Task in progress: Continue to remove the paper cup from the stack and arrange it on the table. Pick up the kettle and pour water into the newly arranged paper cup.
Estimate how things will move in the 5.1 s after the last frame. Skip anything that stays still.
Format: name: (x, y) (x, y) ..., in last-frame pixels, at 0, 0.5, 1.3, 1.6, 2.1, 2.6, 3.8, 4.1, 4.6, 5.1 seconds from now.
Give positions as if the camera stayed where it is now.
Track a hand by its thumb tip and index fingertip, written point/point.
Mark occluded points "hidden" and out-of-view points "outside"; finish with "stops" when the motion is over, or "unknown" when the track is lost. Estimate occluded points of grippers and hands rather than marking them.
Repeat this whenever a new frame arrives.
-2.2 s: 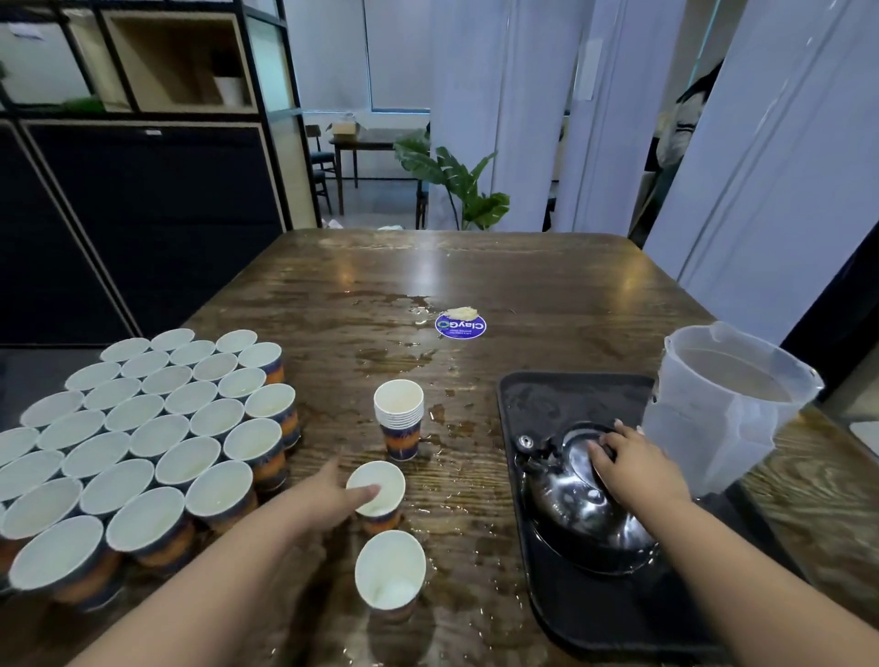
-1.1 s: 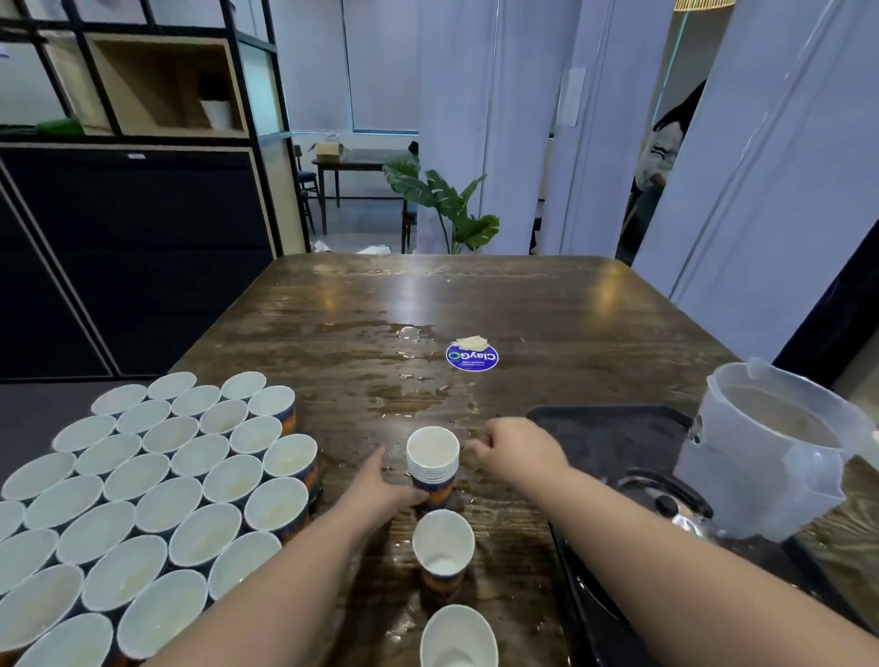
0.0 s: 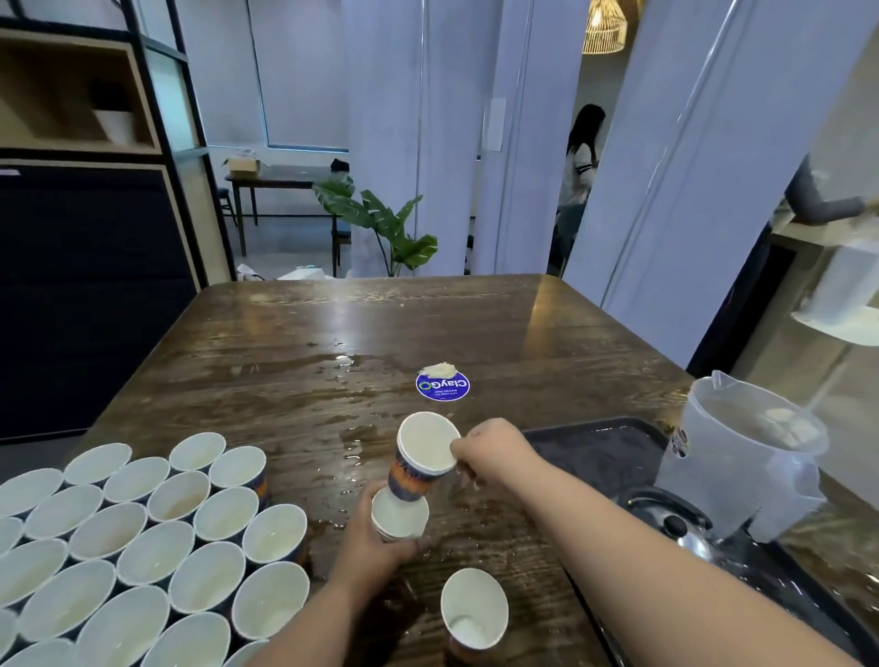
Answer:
steel kettle with black handle: (666, 536) (666, 536) (666, 536) (666, 536) (666, 536) (666, 536) (668, 569) (671, 567) (689, 581) (683, 576)
stack of paper cups: (400, 520) (392, 539) stops
blue and orange paper cup: (424, 450) (435, 440) (473, 507) (459, 526) stops
blue and orange paper cup: (413, 476) (425, 473) (354, 423) (389, 419) (432, 460) (431, 472) stops
left hand: (434, 551)/(400, 495) (468, 510)/(410, 410) (380, 413)/(339, 401) (408, 452)/(380, 411) (438, 492)/(427, 448) (423, 503)/(419, 444) (599, 546)/(596, 505) (601, 549)/(593, 507) (601, 548)/(595, 506) (519, 499)/(496, 456)
right hand: (464, 451)/(465, 471) (467, 443)/(476, 458) (503, 501)/(507, 520) (480, 518)/(492, 538) (590, 443)/(610, 478) (703, 509)/(712, 515) (696, 511)/(696, 509) (689, 519)/(684, 501) (697, 505)/(700, 510) (676, 503)/(703, 520)

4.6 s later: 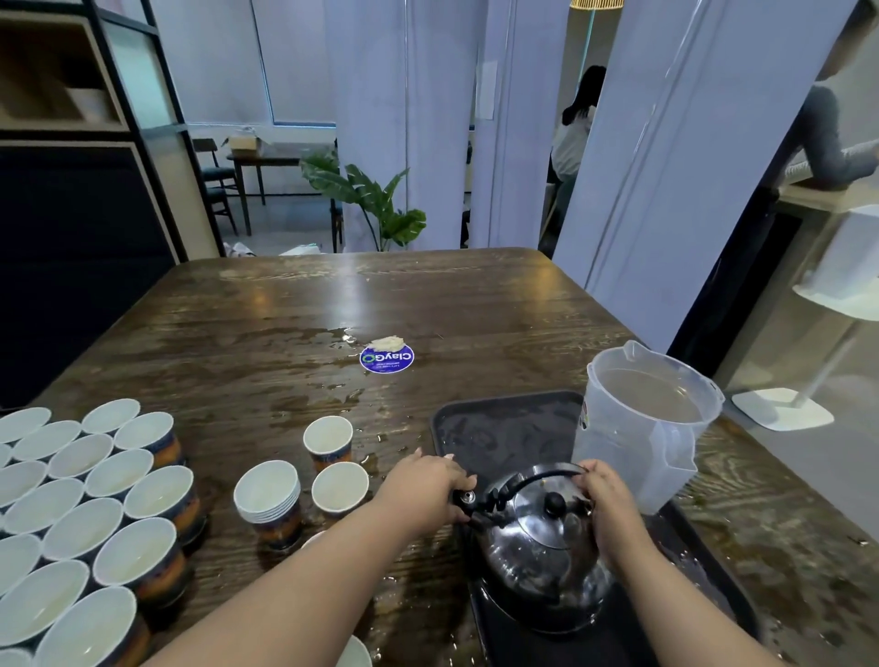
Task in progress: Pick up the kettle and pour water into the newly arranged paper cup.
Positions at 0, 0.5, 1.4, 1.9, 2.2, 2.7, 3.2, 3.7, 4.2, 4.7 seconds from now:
steel kettle with black handle: (544, 547) (530, 544) (336, 414) (319, 404) (321, 400) (313, 411) (330, 466) (332, 489) (328, 490) (320, 547)
stack of paper cups: (269, 503) (269, 503) (252, 487) (247, 490) (243, 487) (240, 499) stops
left hand: (467, 513)/(476, 473) (377, 463)/(370, 422) (272, 498)/(248, 438) (266, 502)/(240, 442) (266, 489)/(236, 438) (240, 417)/(279, 429) (281, 455)/(326, 498) (284, 468)/(343, 496) (284, 469)/(340, 490) (269, 496)/(319, 516)
right hand: (566, 473)/(571, 479) (544, 471)/(572, 488) (394, 361)/(440, 365) (365, 357)/(409, 356) (362, 354)/(413, 349) (373, 355)/(427, 357) (387, 398)/(442, 397) (385, 416)/(452, 407) (391, 410)/(455, 407) (406, 440)/(468, 440)

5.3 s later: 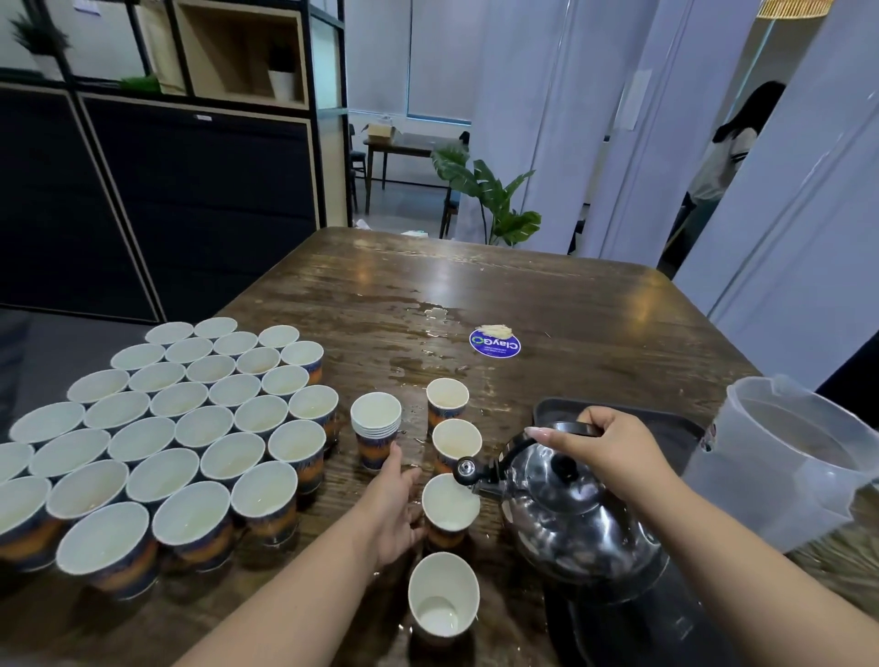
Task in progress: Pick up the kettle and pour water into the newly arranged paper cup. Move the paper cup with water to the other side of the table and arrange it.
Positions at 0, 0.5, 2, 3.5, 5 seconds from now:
steel kettle with black handle: (577, 516) (578, 511) (589, 576) (640, 547) (597, 524)
blue and orange paper cup: (444, 598) (444, 598) (440, 587) (444, 580) (263, 568)
left hand: (404, 444)/(432, 469) (401, 447)/(426, 472) (393, 497)/(421, 529) (470, 641)/(436, 545) (283, 600)/(261, 559)
right hand: (529, 433)/(594, 440) (525, 432)/(592, 438) (528, 523)/(575, 511) (685, 468)/(718, 520) (423, 549)/(458, 499)

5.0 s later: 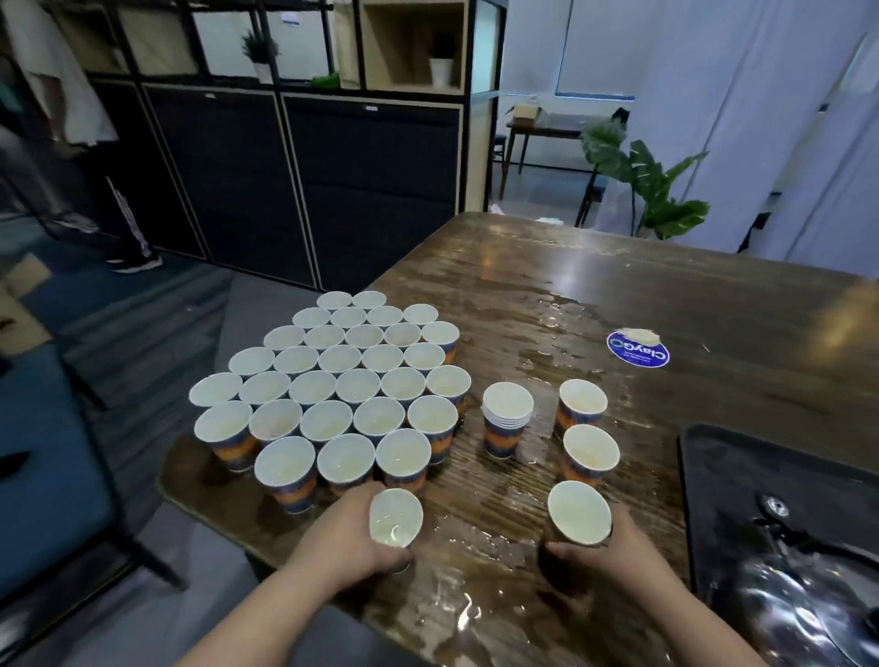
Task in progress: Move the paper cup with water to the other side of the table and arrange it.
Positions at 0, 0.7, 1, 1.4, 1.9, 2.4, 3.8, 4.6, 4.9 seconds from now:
stack of paper cups: (505, 417) (505, 417) (505, 417) (505, 417) (505, 417) (505, 417) (505, 417) (513, 415) (529, 431)
blue and orange paper cup: (396, 521) (382, 513) (383, 513) (385, 513) (382, 514) (380, 510) (377, 510) (385, 494) (385, 494)
blue and orange paper cup: (578, 518) (497, 485) (467, 468) (458, 461) stops
blue and orange paper cup: (588, 455) (588, 455) (588, 455) (588, 455) (587, 453) (578, 477) (442, 501) stops
left hand: (415, 557)/(399, 514) (387, 552)/(369, 515) (383, 553)/(371, 516) (383, 553)/(377, 515) (379, 556)/(376, 511) (374, 551)/(369, 503) (353, 515)/(332, 503) (517, 435)/(527, 372) (536, 439)/(537, 399)
right hand: (546, 551)/(586, 510) (481, 519)/(506, 477) (455, 502)/(474, 461) (453, 495)/(467, 450) (560, 454)/(631, 426) (547, 489)/(587, 465) (461, 548)/(473, 503) (566, 422)/(621, 393) (562, 401)/(605, 377)

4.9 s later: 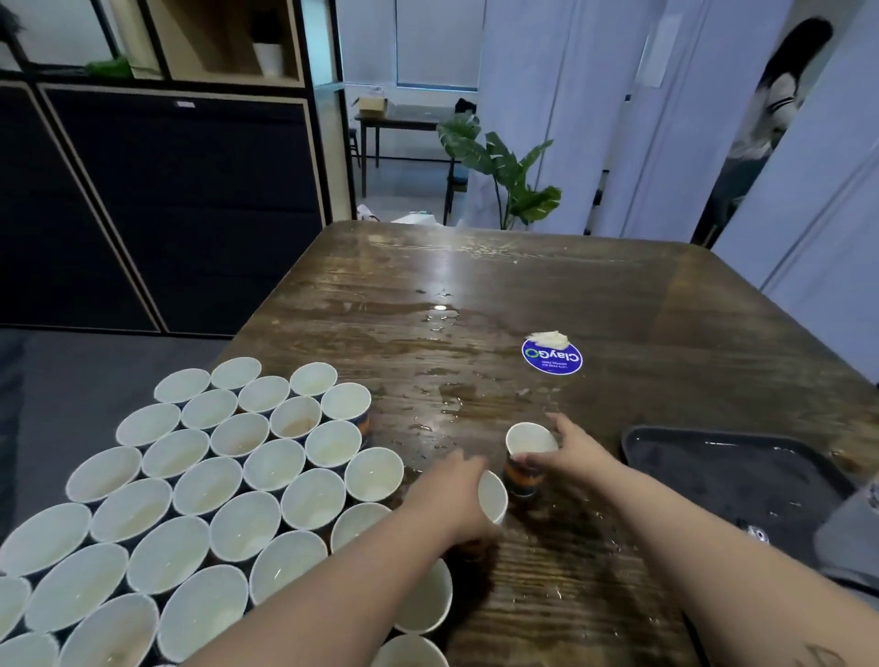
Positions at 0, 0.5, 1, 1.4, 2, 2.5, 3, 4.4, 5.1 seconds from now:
stack of paper cups: (485, 506) (474, 455) (309, 372) (281, 388) (338, 421) (567, 520) (703, 571) (590, 570) (583, 547)
blue and orange paper cup: (527, 455) (519, 455) (451, 494) (422, 507) stops
blue and orange paper cup: hidden hidden hidden hidden hidden hidden outside (611, 531) (611, 531)
blue and orange paper cup: hidden hidden hidden hidden hidden hidden hidden (600, 628) (629, 619)
left hand: (504, 529)/(487, 469) (506, 491)/(481, 401) (331, 371)/(290, 298) (298, 384)/(261, 313) (361, 425)/(330, 325) (630, 542)/(584, 386) (769, 605)/(702, 453) (646, 612)/(604, 488) (621, 568)/(575, 474)
right hand: (514, 461)/(546, 413) (507, 474)/(515, 433) (432, 519)/(453, 461) (425, 484)/(431, 482) (458, 452)/(459, 443) (534, 571)/(563, 448) outside/(704, 522) (575, 636)/(586, 545) outside/(647, 595)

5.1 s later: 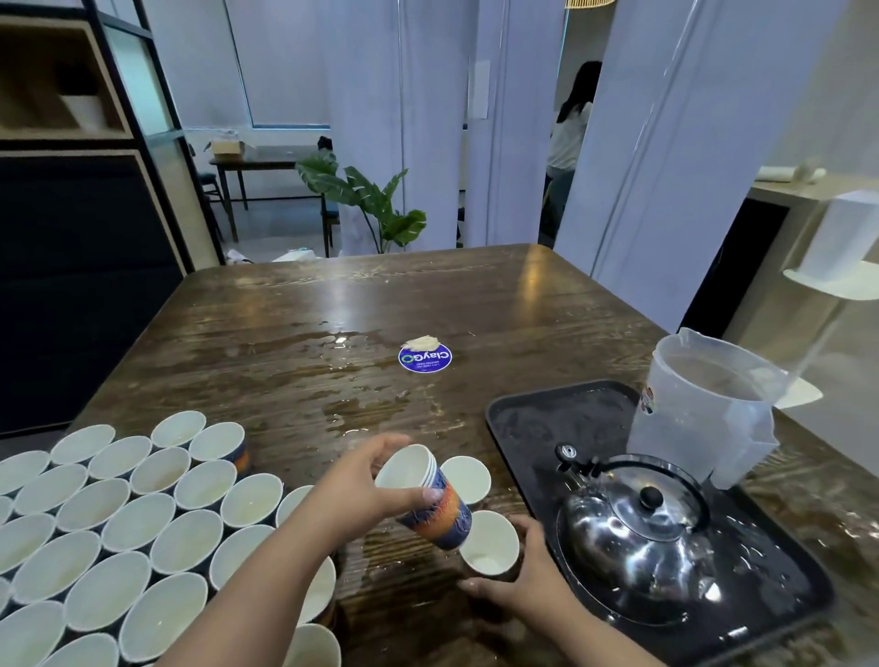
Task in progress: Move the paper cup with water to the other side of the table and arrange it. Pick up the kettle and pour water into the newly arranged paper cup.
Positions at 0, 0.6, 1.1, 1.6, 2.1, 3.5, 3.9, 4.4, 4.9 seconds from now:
steel kettle with black handle: (637, 536) (637, 536) (637, 536) (637, 536) (637, 536) (637, 523) (614, 530) (610, 516) (613, 508)
stack of paper cups: (423, 494) (429, 483) (376, 492) (404, 532) (405, 532) (397, 533) stops
blue and orange paper cup: hidden (453, 513) (473, 400) (434, 430) (434, 438) stops
left hand: (443, 496)/(416, 440) (446, 476)/(424, 420) (404, 514)/(374, 429) (432, 550)/(400, 479) (437, 551)/(402, 478) (461, 577)/(465, 536) (466, 587)/(479, 536) (466, 588)/(466, 525) (471, 586)/(483, 533)
right hand: (457, 599)/(500, 525) (421, 551)/(431, 465) (452, 426)/(483, 366) (424, 454)/(440, 404) (478, 420)/(484, 404) (645, 455)/(679, 470) (590, 477)/(614, 478) (565, 473)/(598, 471) (555, 468)/(592, 467)

